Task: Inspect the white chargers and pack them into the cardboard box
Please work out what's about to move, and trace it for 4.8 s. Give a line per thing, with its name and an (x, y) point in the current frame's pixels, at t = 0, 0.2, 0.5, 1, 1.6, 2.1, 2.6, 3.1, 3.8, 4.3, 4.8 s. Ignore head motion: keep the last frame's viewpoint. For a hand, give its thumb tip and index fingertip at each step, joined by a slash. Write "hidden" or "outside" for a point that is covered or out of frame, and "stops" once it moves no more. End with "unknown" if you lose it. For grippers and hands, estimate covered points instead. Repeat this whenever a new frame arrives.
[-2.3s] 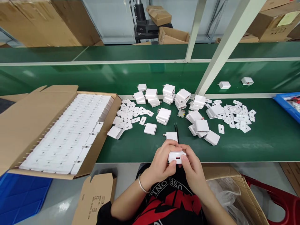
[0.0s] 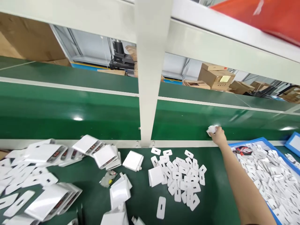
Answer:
white charger: hidden (192, 137) (172, 161) (172, 161) (172, 161) hidden hidden hidden hidden hidden hidden
white charger: (156, 139) (156, 139) (156, 139) (166, 137) (158, 180) stops

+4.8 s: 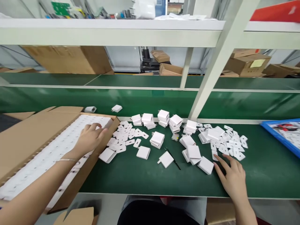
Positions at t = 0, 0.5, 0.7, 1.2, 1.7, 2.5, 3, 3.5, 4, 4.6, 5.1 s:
white charger: (117, 108) (130, 107) (132, 107) (129, 101) (144, 129) (171, 158) (167, 162) (170, 163) (170, 165) (169, 162) (167, 164)
white slotted cover plate: (215, 156) (222, 160) (224, 163) hidden hidden (172, 159) (167, 162) (168, 171) (170, 171) (168, 167) (166, 171)
left hand: (105, 129)/(103, 132) (133, 106)/(128, 103) (136, 105)/(133, 103) (138, 106)/(129, 94) (150, 133)/(151, 116) (169, 163)/(174, 145) (162, 160)/(171, 151) (165, 165)/(173, 152) (166, 165)/(171, 157) (165, 163)/(170, 155) (162, 163)/(168, 159)
right hand: (216, 162)/(215, 155) (222, 161)/(225, 161) (228, 162)/(229, 164) unknown

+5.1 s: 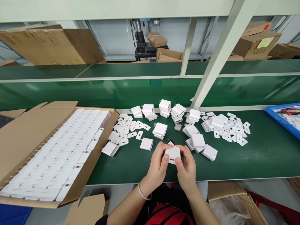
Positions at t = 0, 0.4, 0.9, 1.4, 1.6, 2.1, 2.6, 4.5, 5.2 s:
white charger: (172, 154) (156, 161) (149, 158) (144, 155) (142, 154) (151, 157) (149, 155) (108, 116) hidden
white slotted cover plate: (172, 161) (156, 168) (150, 164) (145, 160) (143, 159) (152, 166) hidden hidden hidden
white charger: (98, 97) (98, 97) (216, 97) (209, 107) (196, 111) stops
white slotted cover plate: hidden hidden hidden hidden hidden hidden hidden (235, 140) (223, 145)
left hand: (168, 154)/(173, 149) (152, 163)/(154, 155) unknown
right hand: (174, 155)/(173, 150) (211, 138)/(204, 129) (216, 103)/(211, 98) (209, 113)/(204, 106) (197, 114)/(193, 106) (152, 166)/(153, 143) (149, 156)/(151, 148) (233, 141)/(233, 135) (222, 148)/(221, 144)

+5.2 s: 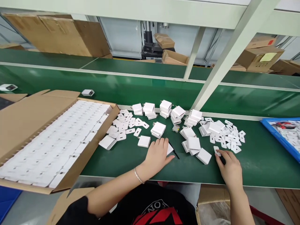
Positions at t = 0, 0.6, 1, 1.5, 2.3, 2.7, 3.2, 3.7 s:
white charger: (168, 149) (170, 158) (166, 159) (173, 163) (169, 162) (171, 159) (170, 157) (168, 159)
white slotted cover plate: (217, 151) (226, 155) (225, 154) (177, 165) (168, 164) (171, 164) (169, 162) (167, 164)
left hand: (171, 153)/(169, 141) (170, 161)/(173, 146) (167, 159)/(168, 150) (175, 164)/(177, 155) (163, 161)/(171, 158) (166, 157)/(173, 152) (167, 155)/(172, 153) (163, 156)/(171, 153)
right hand: (216, 154)/(216, 150) (226, 156)/(228, 154) (225, 154)/(226, 154) (182, 168)/(179, 159) (174, 163)/(169, 154) (174, 160)/(171, 157) (173, 157)/(169, 157) (166, 158)/(167, 153)

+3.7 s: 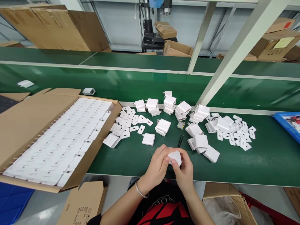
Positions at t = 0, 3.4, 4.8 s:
white charger: (175, 158) (135, 153) (139, 155)
white slotted cover plate: (173, 163) (133, 158) (138, 162)
left hand: (170, 156)/(177, 152) (126, 153)/(141, 149) (132, 156)/(136, 148)
right hand: (172, 157)/(173, 151) (129, 101)/(123, 88) (137, 155)/(138, 149)

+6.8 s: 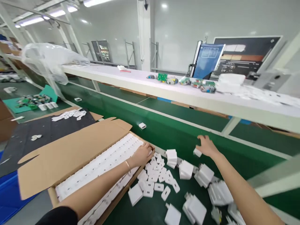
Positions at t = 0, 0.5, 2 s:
white charger: (198, 152) hidden (216, 219)
white charger: (142, 126) (147, 122) (178, 207)
left hand: (152, 152)/(152, 153) (150, 128)/(149, 123) outside/(175, 203)

